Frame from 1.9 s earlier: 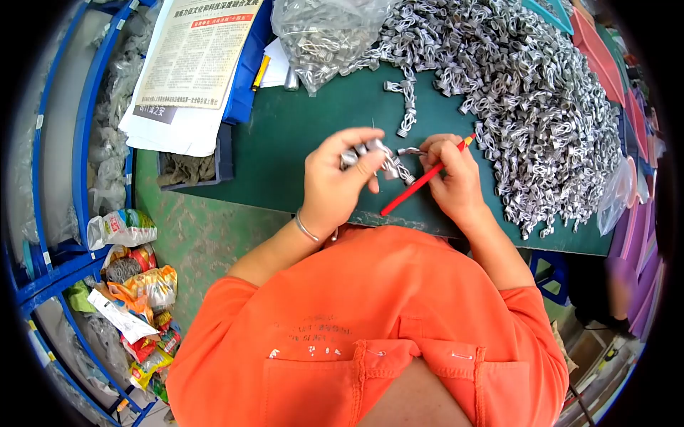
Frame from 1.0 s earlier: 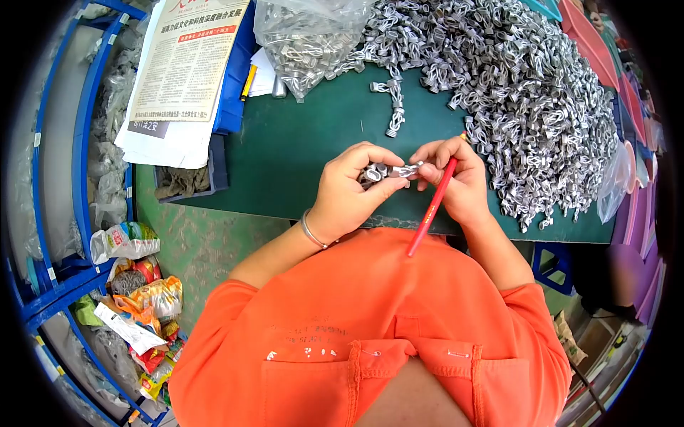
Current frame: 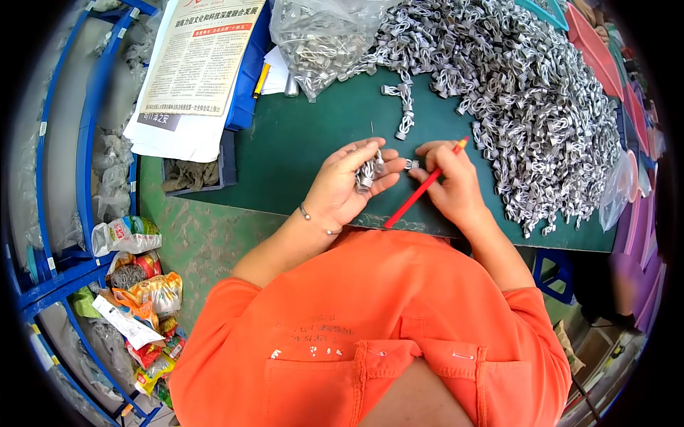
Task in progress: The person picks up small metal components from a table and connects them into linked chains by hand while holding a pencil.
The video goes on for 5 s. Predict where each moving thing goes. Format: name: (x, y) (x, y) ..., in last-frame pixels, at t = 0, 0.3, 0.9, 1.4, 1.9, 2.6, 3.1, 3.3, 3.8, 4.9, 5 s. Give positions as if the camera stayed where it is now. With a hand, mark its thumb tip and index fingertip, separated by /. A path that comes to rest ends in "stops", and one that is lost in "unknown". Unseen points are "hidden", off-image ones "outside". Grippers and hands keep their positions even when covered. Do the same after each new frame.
red pencil: (426, 184) (426, 194) (623, 195) (428, 186) (447, 202) (383, 192) (440, 191) (432, 195) (410, 141) (437, 198) (433, 175)
bunch of silver metal components: (369, 172) (388, 189) (383, 186) (358, 169) (383, 179) (324, 159) (360, 162) (372, 168) (355, 163) (375, 184) (370, 179)
silver metal component: hidden hidden (418, 164) (403, 162) (417, 178) hidden hidden hidden hidden hidden hidden
silver metal component: hidden hidden hidden hidden hidden (365, 165) (400, 159) (404, 166) hidden hidden hidden
silver metal component: (405, 126) (405, 126) (405, 126) (405, 126) (405, 126) (405, 126) (405, 126) (405, 126) (405, 126) (402, 174) hidden
left hand: (370, 144)/(382, 142) (394, 155)/(408, 160) (395, 160)/(401, 162) (372, 150)/(373, 147) (416, 190)/(412, 169) (313, 131)/(327, 128) (381, 157)/(380, 148) (398, 173)/(397, 154) (351, 143)/(362, 130) (384, 157)/(397, 150) (376, 152)/(387, 146)
right hand: (419, 171)/(433, 168) (408, 185)/(427, 185) (630, 202)/(628, 210) (425, 169)/(430, 168) (427, 172)/(446, 172) (375, 185)/(389, 177) (419, 161)/(439, 161) (417, 169)/(440, 167) (403, 133)/(426, 123) (418, 183)/(442, 177) (416, 139)/(434, 136)

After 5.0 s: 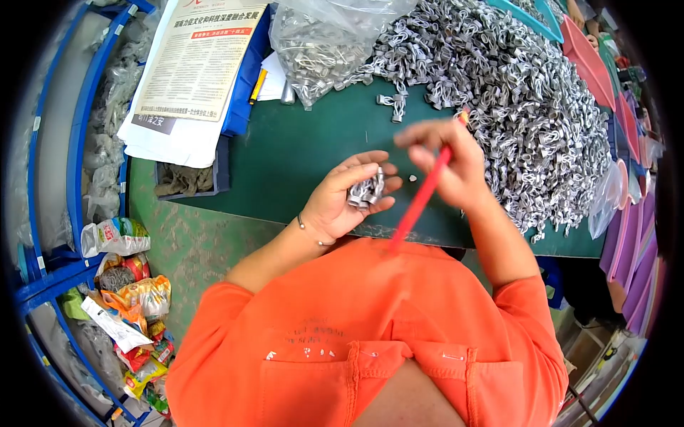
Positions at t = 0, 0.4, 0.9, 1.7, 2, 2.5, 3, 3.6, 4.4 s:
red pencil: (427, 187) (411, 170) (430, 175) (439, 209) (445, 205) (428, 201) (452, 199) (464, 208) (386, 83)
bunch of silver metal components: (366, 189) (333, 183) (368, 189) (382, 188) (377, 190) (299, 217) hidden hidden hidden
silver metal component: hidden hidden (418, 166) (416, 188) (416, 180) hidden hidden hidden hidden
silver metal component: hidden hidden hidden hidden hidden (421, 188) (431, 177) (430, 171) (337, 168)
left hand: (371, 163)/(382, 156) (338, 155)/(339, 154) (388, 169)/(389, 167) (410, 202)/(404, 184) (396, 175)/(400, 166) (288, 200)/(309, 186) (313, 180)/(324, 178) (324, 231)/(325, 221) (344, 146)/(355, 146)
right hand: (412, 152)/(429, 149) (413, 157)/(414, 153) (424, 160)/(440, 160) (426, 188)/(449, 188) (427, 191)/(453, 188) (421, 193)/(438, 184) (446, 171)/(458, 175) (450, 172)/(464, 171) (379, 69)/(388, 48)

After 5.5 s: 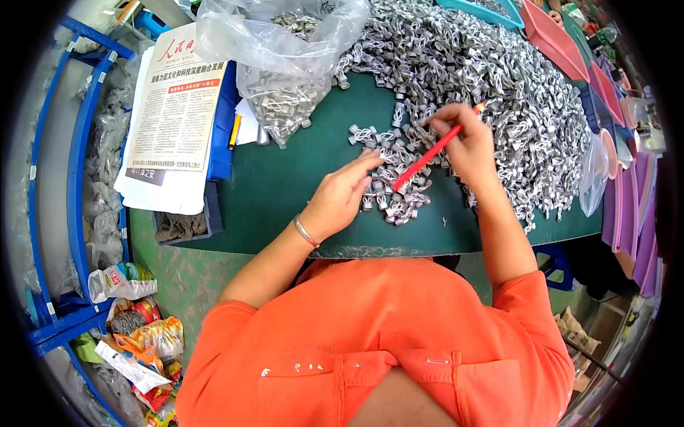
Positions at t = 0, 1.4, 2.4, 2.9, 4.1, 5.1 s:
red pencil: (437, 147) (422, 221) (331, 137) (322, 140) (329, 146) (419, 225)
bunch of silver metal components: hidden (365, 197) (291, 183) (283, 182) hidden (353, 204)
silver metal component: hidden hidden hidden hidden (318, 127) (389, 201)
left hand: (366, 179)/(380, 163) (392, 198)/(387, 184) (304, 172)/(305, 170) (298, 170)/(298, 170) (290, 140)/(297, 134) (379, 211)/(379, 193)
right hand: (434, 125)/(436, 118) (411, 195)/(423, 186) (322, 134)/(335, 124) (322, 121)/(321, 115) (336, 125)/(328, 120) (403, 198)/(419, 192)

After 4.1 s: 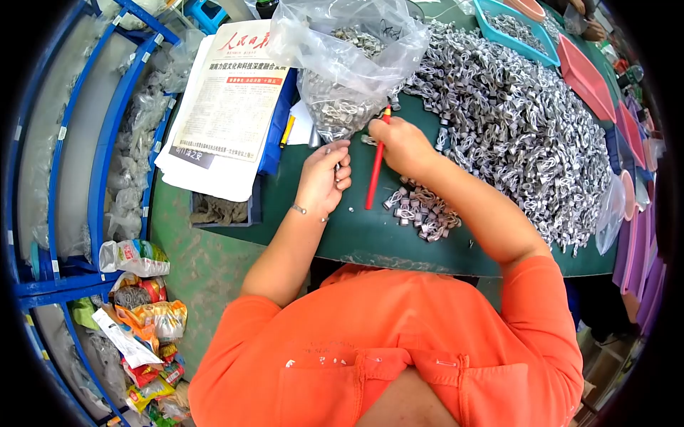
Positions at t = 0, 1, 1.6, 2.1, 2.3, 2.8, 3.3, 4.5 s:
red pencil: (377, 159) (452, 241) (449, 241) (462, 229) (463, 230) (461, 252) (462, 248) (468, 247)
bunch of silver metal components: hidden (396, 215) (400, 210) (397, 213) (404, 212) (417, 218) stops
silver metal component: (370, 140) (428, 216) (433, 214) hidden hidden hidden hidden hidden
left hand: (344, 148)/(349, 143) (418, 224)/(420, 208) (419, 214)/(425, 206) (408, 197)/(414, 195) (424, 218)/(422, 213) (439, 225)/(441, 210) (434, 219)/(440, 210) (437, 226)/(439, 212)
right hand: (386, 141)/(380, 135) (440, 215)/(456, 211) (438, 224)/(464, 219) (467, 215)/(476, 215) (466, 216)/(476, 215) (451, 227)/(465, 225) (455, 231)/(478, 226) (458, 232)/(481, 229)

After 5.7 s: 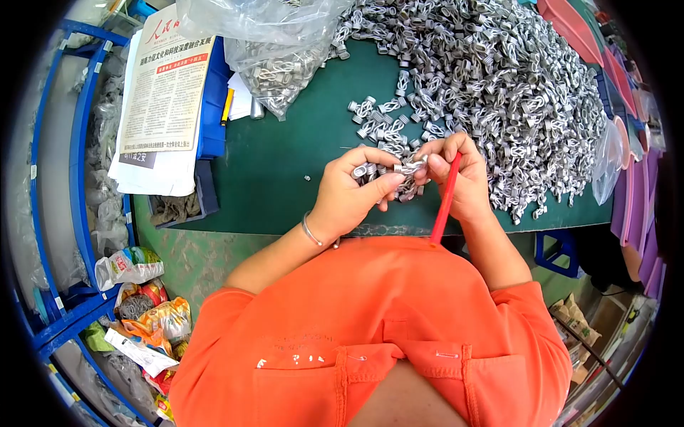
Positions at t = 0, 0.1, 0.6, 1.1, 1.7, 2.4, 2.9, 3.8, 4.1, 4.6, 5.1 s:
red pencil: (447, 192) (446, 198) (444, 220) (435, 173) (453, 186) (452, 218) (445, 210) (436, 191) (461, 205) (453, 207) (433, 180)
bunch of silver metal components: (366, 173) (366, 177) (375, 182) (285, 249) hidden hidden hidden hidden hidden hidden hidden
silver metal component: (410, 167) (408, 171) (399, 179) hidden hidden hidden hidden hidden hidden hidden hidden
silver metal component: hidden hidden hidden hidden (424, 165) (418, 199) (413, 189) (374, 189) (387, 183) (386, 186) hidden
left hand: (398, 178)/(396, 166) (398, 182)/(396, 166) (388, 164)/(397, 154) (281, 248)/(300, 236) (369, 185)/(375, 181) (414, 212)/(411, 193) (407, 204)/(401, 185) (393, 186)/(386, 177) (413, 189)/(409, 171) (406, 190)/(405, 171) (381, 173)/(386, 163)
right hand: (434, 155)/(447, 155) (428, 166)/(442, 161) (430, 189)/(455, 185) (436, 156)/(444, 154) (441, 162)/(458, 152) (435, 197)/(458, 185) (425, 192)/(449, 175) (433, 180)/(446, 175) (438, 184)/(460, 172) (436, 193)/(466, 178) (430, 167)/(444, 161)

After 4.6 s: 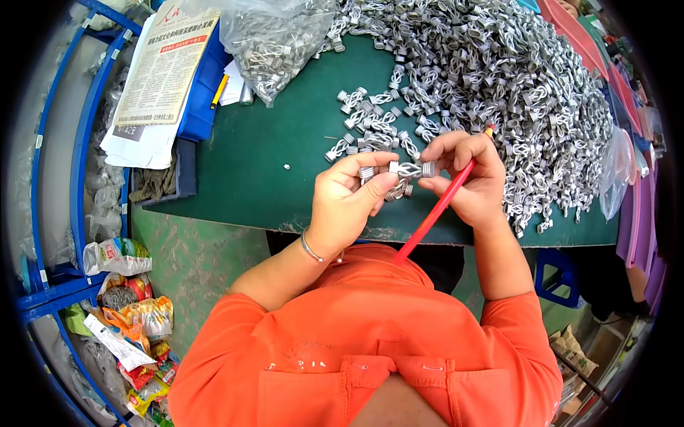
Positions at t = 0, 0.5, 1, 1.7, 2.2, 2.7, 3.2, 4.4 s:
red pencil: (445, 199) (424, 176) (423, 175) (445, 204) (457, 211) (400, 163) (416, 186) (392, 171)
bunch of silver metal components: hidden (351, 174) (354, 166) (365, 189) (356, 184) (326, 164) (334, 171) (282, 242)
silver metal component: hidden hidden hidden (405, 174) (376, 174) hidden hidden hidden
left hand: (391, 178)/(391, 159) (362, 156)/(368, 146) (378, 163)/(374, 149) (401, 187)/(395, 167) (361, 161)/(375, 146) (349, 156)/(349, 144) (372, 172)/(357, 151) (281, 236)/(304, 235)
right hand: (425, 181)/(460, 165) (421, 162)/(437, 153) (422, 154)/(437, 150) (419, 175)/(445, 161) (431, 159)/(458, 155) (390, 147)/(407, 138) (390, 151)/(414, 143) (390, 161)/(402, 147)

